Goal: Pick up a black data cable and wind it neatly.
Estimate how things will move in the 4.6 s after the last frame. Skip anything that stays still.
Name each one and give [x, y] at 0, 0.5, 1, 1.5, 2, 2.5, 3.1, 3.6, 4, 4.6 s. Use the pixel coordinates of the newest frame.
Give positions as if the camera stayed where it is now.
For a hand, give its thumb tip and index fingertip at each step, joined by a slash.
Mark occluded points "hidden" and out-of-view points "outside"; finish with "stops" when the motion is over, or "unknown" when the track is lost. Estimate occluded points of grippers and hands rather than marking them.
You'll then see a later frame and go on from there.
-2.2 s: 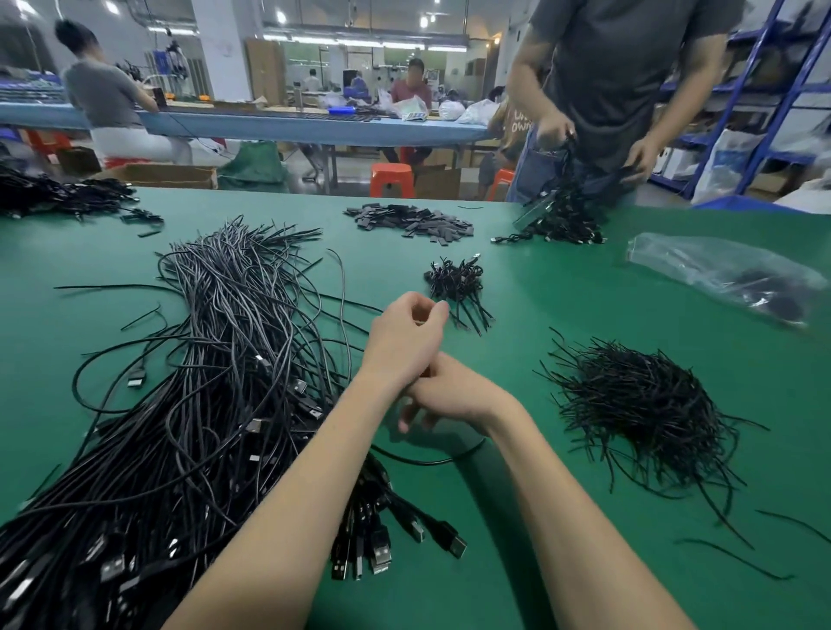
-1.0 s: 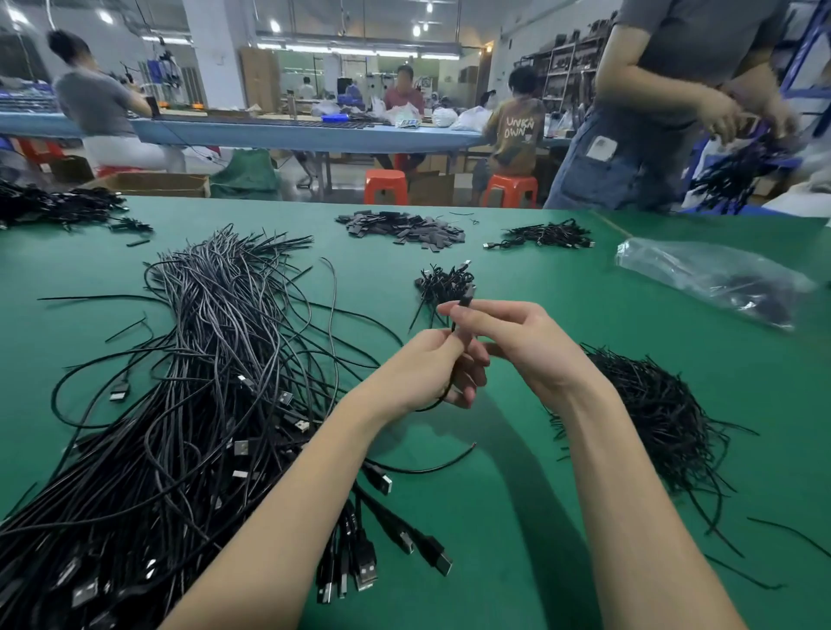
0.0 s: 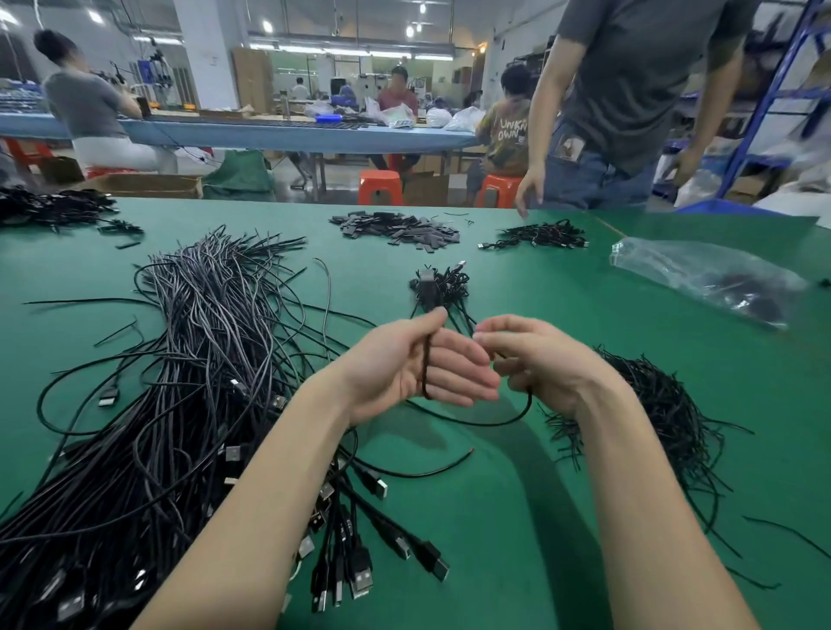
black USB data cable: [426, 377] [415, 324] [436, 371] [412, 326] [421, 353] [423, 347] [424, 347] [441, 350] [439, 343] [433, 322]
left hand: [448, 310]/[490, 366] [387, 277]/[446, 286] [458, 323]/[487, 390] [394, 288]/[453, 301] [424, 302]/[478, 345] [415, 301]/[449, 330] [419, 296]/[435, 312] [438, 309]/[444, 335] [430, 305]/[444, 332] [428, 315]/[433, 327]
right hand: [471, 341]/[469, 339] [447, 381]/[457, 381] [457, 370]/[463, 355] [446, 362]/[448, 360] [467, 378]/[467, 367] [452, 324]/[431, 330] [452, 375]/[449, 376] [448, 322]/[438, 332] [455, 309]/[451, 312] [441, 305]/[426, 303]

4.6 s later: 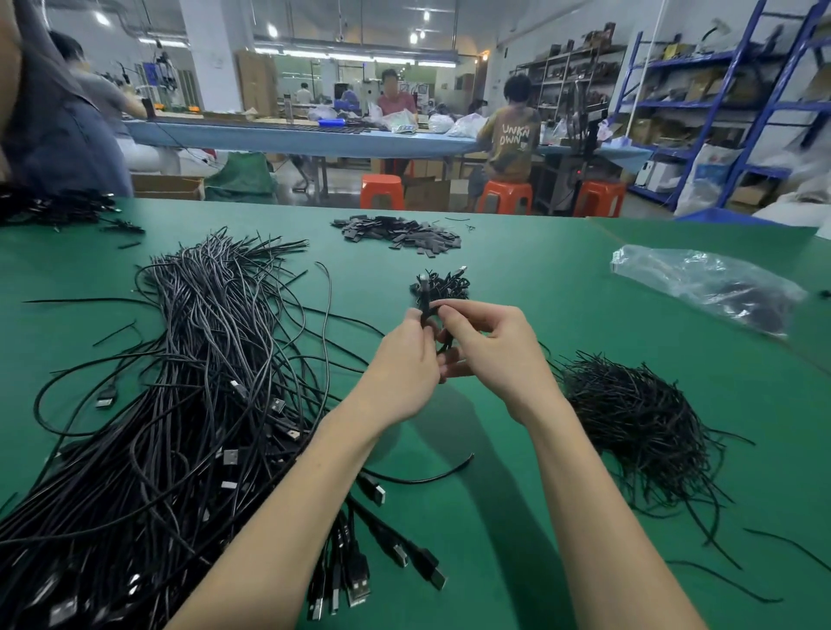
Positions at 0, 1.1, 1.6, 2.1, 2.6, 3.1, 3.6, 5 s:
black USB data cable: [435, 327] [444, 320] [456, 351] [445, 339] [439, 338] [444, 343] [446, 348] [523, 384]
black twist tie: hidden hidden hidden hidden hidden [448, 322] [450, 342] [508, 361]
left hand: [430, 320]/[435, 332] [427, 351]/[432, 338] [465, 345]/[486, 354] [431, 332]/[432, 343] [424, 335]/[427, 341] [432, 332]/[434, 342] [441, 321]/[434, 339] [506, 382]/[496, 387]
right hand: [443, 310]/[428, 309] [437, 323]/[428, 325] [459, 312]/[456, 322] [496, 344]/[501, 359] [514, 404]/[518, 407] [460, 323]/[461, 319] [461, 336]/[457, 335] [506, 365]/[506, 365]

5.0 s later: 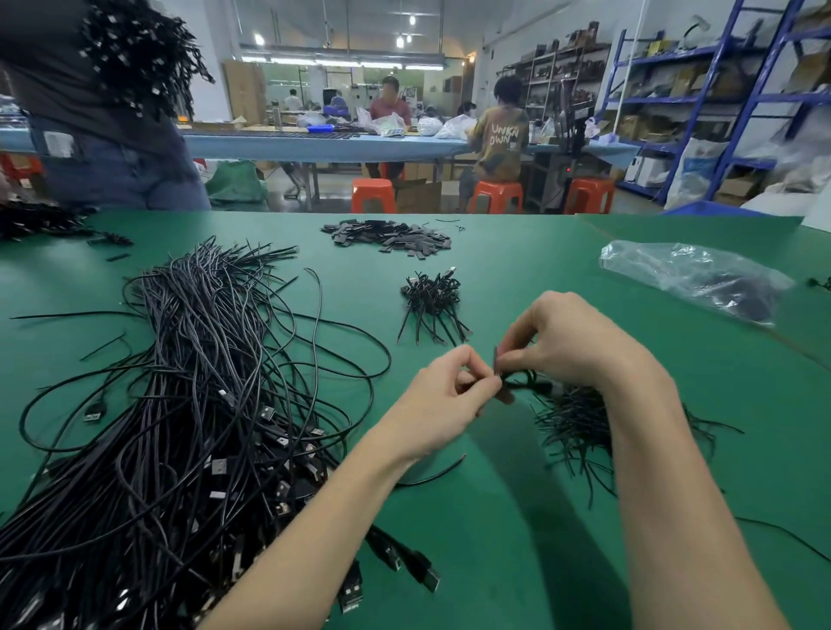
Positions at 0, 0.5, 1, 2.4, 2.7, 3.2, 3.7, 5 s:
black USB data cable: [512, 382] [444, 346] [429, 352] [427, 319] [416, 330] [419, 331] [418, 338] [404, 344]
black twist tie: [496, 360] [442, 332] [440, 338] [438, 324] [424, 329] [429, 330] [425, 335] [411, 341]
left hand: [494, 380]/[485, 386] [450, 341]/[444, 341] [442, 349]/[435, 346] [436, 331]/[423, 306] [423, 322]/[410, 306] [428, 330]/[416, 310] [426, 333]/[418, 312] [412, 335]/[400, 325]
right hand: [494, 363]/[493, 364] [448, 329]/[446, 330] [456, 337]/[437, 337] [436, 327]/[435, 330] [430, 343]/[427, 321] [428, 333]/[430, 335] [432, 331]/[433, 342] [418, 347]/[417, 330]

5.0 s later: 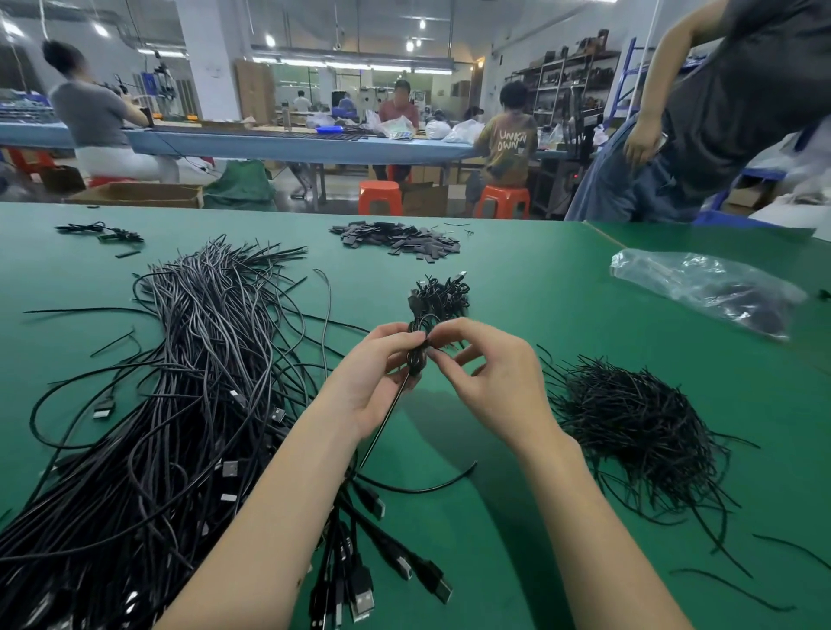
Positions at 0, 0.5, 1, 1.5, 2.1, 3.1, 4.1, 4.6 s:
black USB data cable: [417, 348] [424, 345] [418, 354] [414, 355] [420, 353] [443, 306] hidden hidden
black USB data cable: hidden hidden hidden hidden hidden hidden [359, 491] [454, 331]
left hand: [425, 339]/[414, 329] [433, 338]/[425, 325] [429, 348]/[420, 339] [424, 347]/[413, 339] [426, 341]/[411, 334] [422, 348]/[418, 353] [416, 320]/[419, 345] [461, 331]/[465, 377]
right hand: [432, 351]/[432, 335] [434, 344]/[436, 351] [432, 357]/[432, 351] [427, 364]/[427, 354] [426, 348]/[424, 351] [451, 297]/[450, 287] [356, 493]/[375, 480] [478, 312]/[463, 325]

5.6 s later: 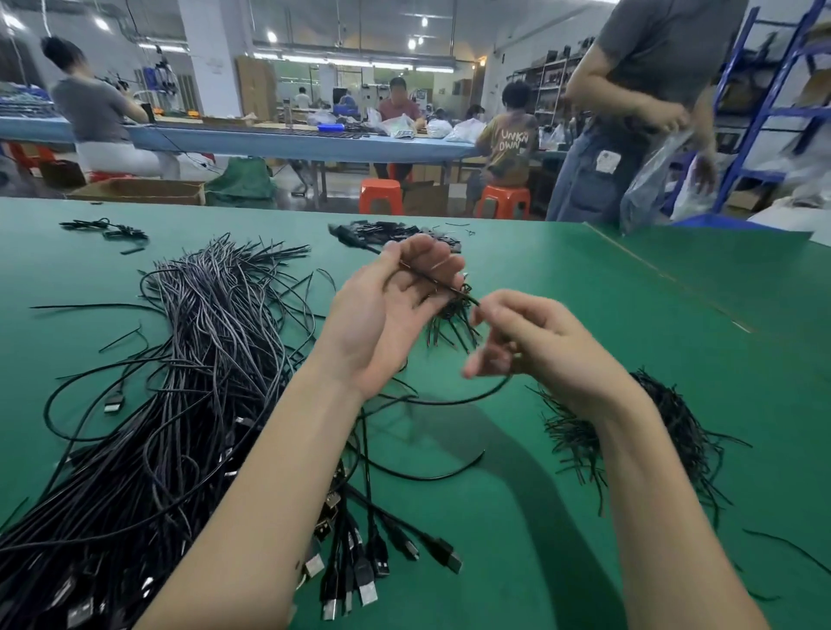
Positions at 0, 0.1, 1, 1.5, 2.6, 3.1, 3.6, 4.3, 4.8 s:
black USB data cable: [493, 387] [497, 407] [463, 419] [440, 389] [438, 347] [441, 364] [408, 325] [428, 344] [421, 349]
left hand: [398, 242]/[433, 244] [385, 240]/[421, 238] [408, 288]/[426, 314] [429, 281]/[488, 292] [411, 279]/[466, 287] [449, 320]/[488, 363] [391, 273]/[449, 274] [427, 302]/[462, 325] [402, 295]/[416, 310]
right hand: [477, 310]/[468, 328] [485, 331]/[475, 326] [463, 403]/[466, 406] [436, 391]/[441, 441] [451, 385]/[459, 395] [508, 330]/[506, 317] [459, 423]/[466, 420] [460, 315]/[449, 311] [436, 392]/[437, 383]

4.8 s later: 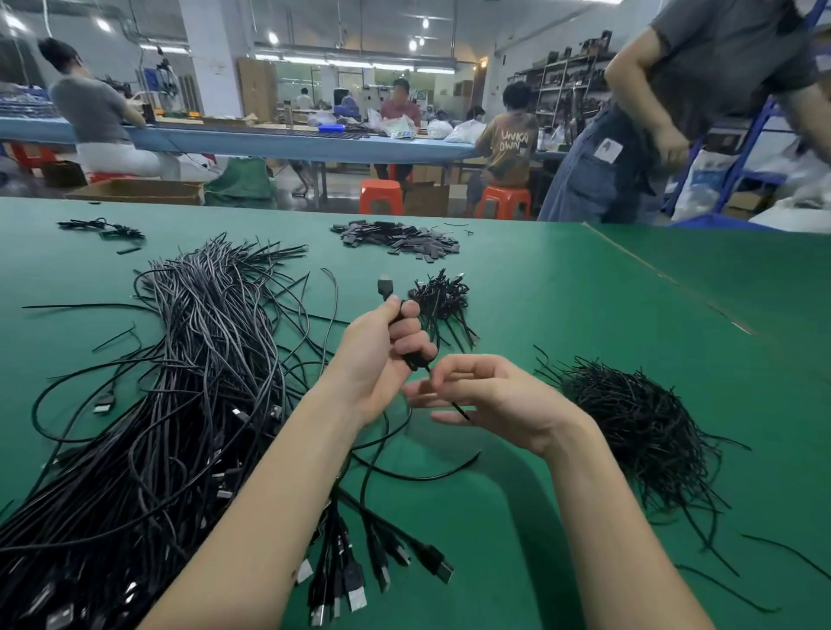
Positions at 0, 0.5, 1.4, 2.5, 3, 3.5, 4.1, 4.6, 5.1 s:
black USB data cable: [413, 351] [439, 367] [437, 330] [441, 335] [432, 340] [438, 341] [441, 346] [433, 343] [483, 372]
black twist tie: hidden hidden hidden hidden hidden [517, 315] [450, 336] [444, 335] [490, 373]
left hand: [395, 295]/[408, 311] [432, 306]/[424, 333] [435, 331]/[447, 338] [427, 338]/[423, 342] [421, 343]/[419, 343] [426, 344]/[425, 345] [441, 334]/[439, 340] [426, 325]/[431, 334] [477, 357]/[464, 363]
right hand: [429, 394]/[430, 385] [445, 344]/[439, 343] [440, 326]/[438, 319] [543, 384]/[533, 378] [534, 393]/[530, 392] [519, 318]/[506, 317] [459, 333]/[455, 330] [457, 340]/[453, 334] [494, 375]/[491, 368]

